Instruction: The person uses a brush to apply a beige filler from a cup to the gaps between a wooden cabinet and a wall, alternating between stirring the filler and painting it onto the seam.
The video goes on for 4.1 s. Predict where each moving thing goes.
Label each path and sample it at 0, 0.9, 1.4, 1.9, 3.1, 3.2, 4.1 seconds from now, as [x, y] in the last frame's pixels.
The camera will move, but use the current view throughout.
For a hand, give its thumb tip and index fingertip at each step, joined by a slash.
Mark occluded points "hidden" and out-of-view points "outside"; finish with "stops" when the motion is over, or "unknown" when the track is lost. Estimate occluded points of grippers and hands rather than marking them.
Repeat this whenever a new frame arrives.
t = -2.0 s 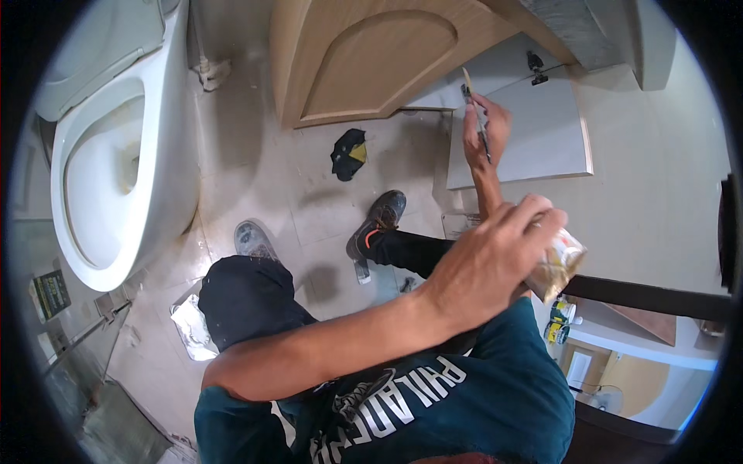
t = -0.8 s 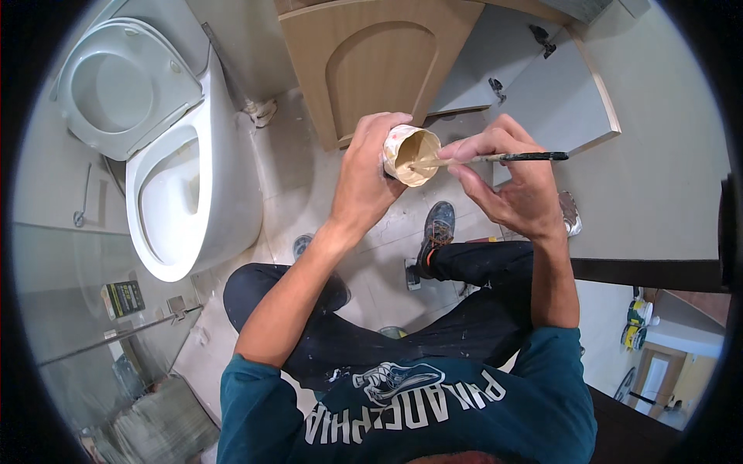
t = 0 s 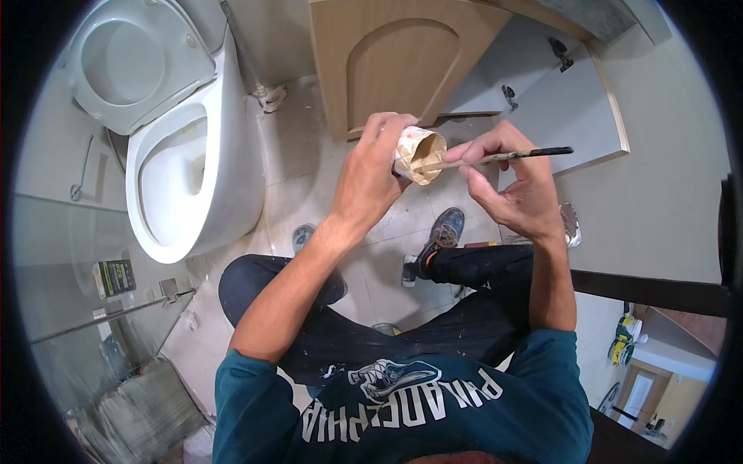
thin paintbrush: [493, 159] [514, 144] [491, 158] [494, 157] [493, 163] stops
left hand: [415, 169]/[415, 123] [411, 165]/[408, 124] [399, 165]/[407, 126] [397, 165]/[405, 127] [392, 159]/[404, 123] stops
right hand: [471, 172]/[473, 159] [493, 149]/[508, 136] [472, 164]/[479, 150] [471, 163]/[477, 149] [465, 172]/[474, 158] stops

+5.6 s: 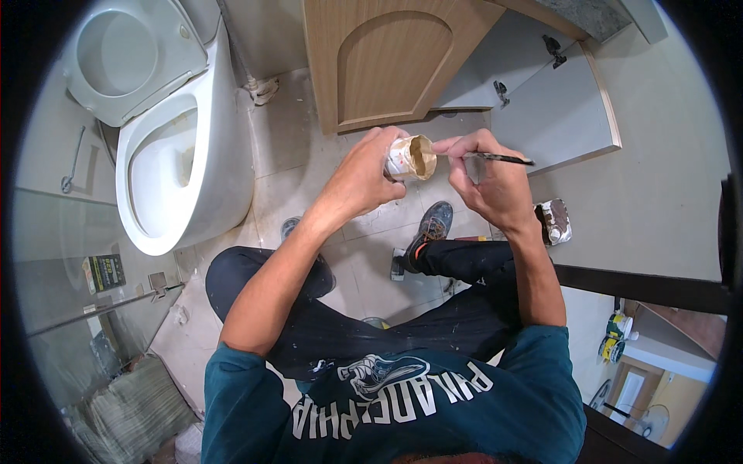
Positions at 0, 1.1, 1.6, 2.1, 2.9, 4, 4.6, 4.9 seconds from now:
thin paintbrush: [476, 155] [471, 161] [478, 164] [471, 150] [477, 150] [498, 140] stops
left hand: [399, 187]/[406, 141] [404, 190]/[406, 141] [405, 189]/[405, 143] [405, 180]/[404, 137] [410, 173]/[401, 134] stops
right hand: [450, 164]/[452, 151] [451, 170]/[452, 158] [451, 167]/[454, 156] [452, 160]/[457, 146] [454, 157]/[465, 148] [475, 140]/[482, 135] [475, 143]/[480, 134] [469, 150]/[476, 140]

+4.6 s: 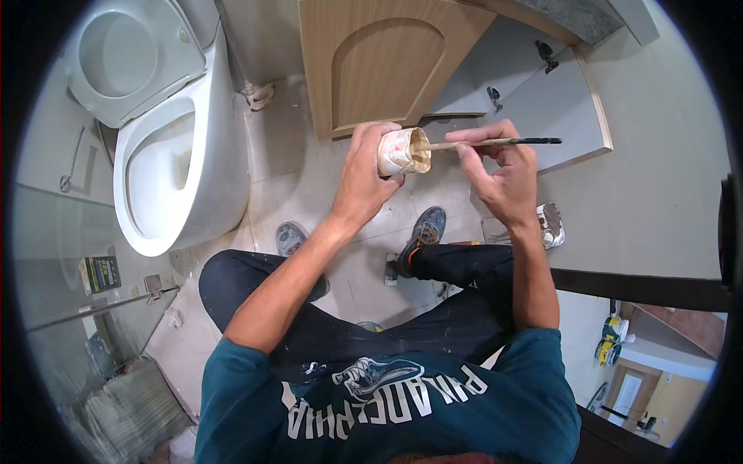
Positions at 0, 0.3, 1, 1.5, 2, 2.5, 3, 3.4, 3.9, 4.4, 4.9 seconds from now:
paper cup of beige filler: [404, 152] [408, 161] [405, 167] [405, 170] [402, 169] [404, 170] [411, 166] [410, 166] [405, 170] [415, 171] [414, 168]
thin paintbrush: [484, 143] [483, 146] [469, 153] [474, 155] [475, 155] [488, 146] [489, 148] [476, 152] [473, 156] [490, 152] [489, 155]
left hand: [401, 173]/[396, 131] [404, 175]/[402, 136] [403, 174]/[397, 140] [401, 175]/[395, 144] [395, 176]/[393, 146] [411, 182]/[392, 135] [410, 187]/[395, 145] [411, 182]/[402, 140] [405, 181]/[404, 141] [410, 195]/[412, 138] [406, 191]/[410, 142]
right hand: [463, 146]/[468, 137] [457, 153]/[463, 143] [446, 158]/[452, 152] [450, 161]/[457, 156] [450, 161]/[458, 160] [460, 148]/[463, 146] [463, 151]/[466, 143] [452, 159]/[457, 154] [443, 165]/[449, 155] [456, 163]/[463, 156] [458, 163]/[464, 154]

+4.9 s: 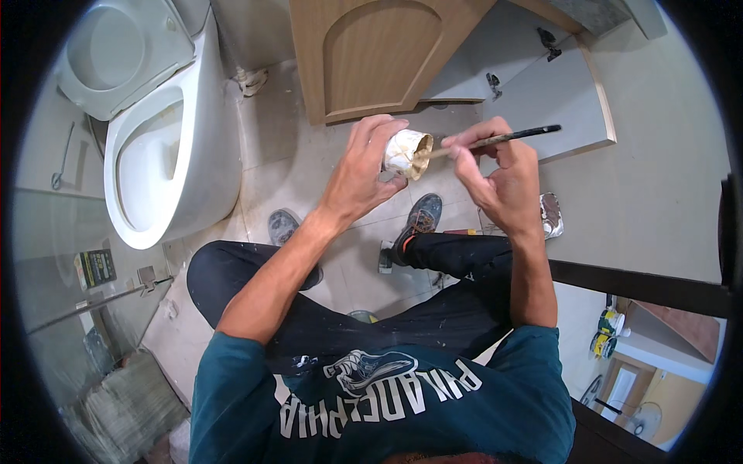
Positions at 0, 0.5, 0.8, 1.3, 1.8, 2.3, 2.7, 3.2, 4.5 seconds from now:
paper cup of beige filler: [407, 154] [399, 154] [399, 154] [397, 156] [396, 151] [392, 153] [394, 151] [390, 150] [392, 144]
thin paintbrush: [488, 142] [467, 141] [476, 142] [467, 147] [469, 144] [466, 146] [479, 145] [474, 146] [513, 117]
left hand: [399, 178]/[403, 127] [401, 171]/[398, 124] [397, 170]/[397, 124] [400, 166]/[394, 127] [400, 169]/[388, 121] [400, 171]/[384, 127] [399, 164]/[379, 123] [398, 161]/[372, 122] [413, 167]/[404, 138]
right hand: [454, 150]/[461, 140] [439, 152]/[444, 140] [445, 152]/[450, 141] [438, 157]/[444, 148] [440, 152]/[441, 146] [435, 157]/[438, 147] [441, 154]/[445, 147] [438, 154]/[440, 148] [510, 109]/[504, 110]

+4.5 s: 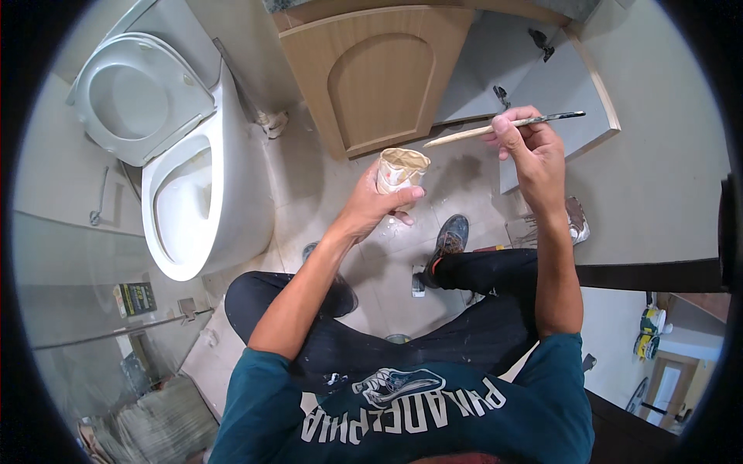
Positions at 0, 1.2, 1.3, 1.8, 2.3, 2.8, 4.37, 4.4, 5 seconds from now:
paper cup of beige filler: [402, 172] [409, 179] [407, 179] [408, 180] stops
thin paintbrush: [504, 128] [454, 177] [447, 180] [458, 172] [450, 168] [452, 163] [467, 144] [462, 149] [479, 136]
left hand: [422, 191]/[414, 165] [414, 206]/[410, 160] [413, 205]/[408, 161] [411, 207]/[405, 165] [410, 208]/[406, 166] [409, 208]/[406, 166] [416, 206]/[408, 165] [416, 207]/[408, 165] [416, 214]/[419, 169]
right hand: [498, 121]/[495, 123] [443, 183]/[439, 174] [441, 187]/[437, 177] [440, 178]/[437, 168] [437, 181]/[440, 169] [436, 174]/[443, 166] [453, 155]/[457, 142] [449, 160]/[452, 146] [476, 139]/[483, 125]

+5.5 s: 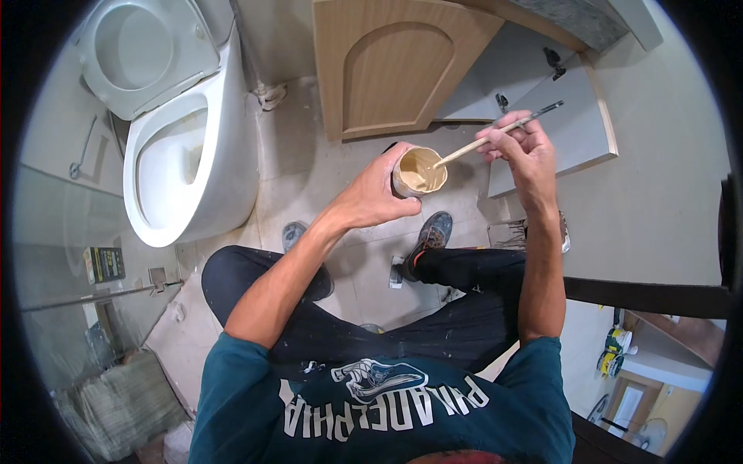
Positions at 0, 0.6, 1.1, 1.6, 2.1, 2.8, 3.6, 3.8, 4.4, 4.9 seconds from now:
paper cup of beige filler: [418, 173] [421, 174] [424, 174] [420, 170] [415, 170] [416, 171] [391, 166] [400, 176] [411, 177] [396, 153]
thin paintbrush: [497, 133] [505, 134] [490, 137] [505, 135] [470, 205] [468, 196] [494, 173] [472, 183] [480, 183] [488, 138]
left hand: [416, 202]/[428, 158] [418, 205]/[429, 162] [418, 205]/[432, 159] [419, 202]/[429, 157] [417, 201]/[425, 157] [416, 201]/[415, 157] [421, 192]/[398, 135] [428, 203]/[402, 144] [422, 192]/[418, 153] [408, 176]/[394, 146]
right hand: [494, 131]/[499, 123] [498, 122]/[504, 120] [489, 123]/[492, 127] [503, 121]/[504, 127] [447, 191]/[444, 179] [440, 188]/[443, 175] [456, 175]/[469, 168] [432, 187]/[443, 178] [452, 195]/[458, 184] [474, 137]/[474, 135]

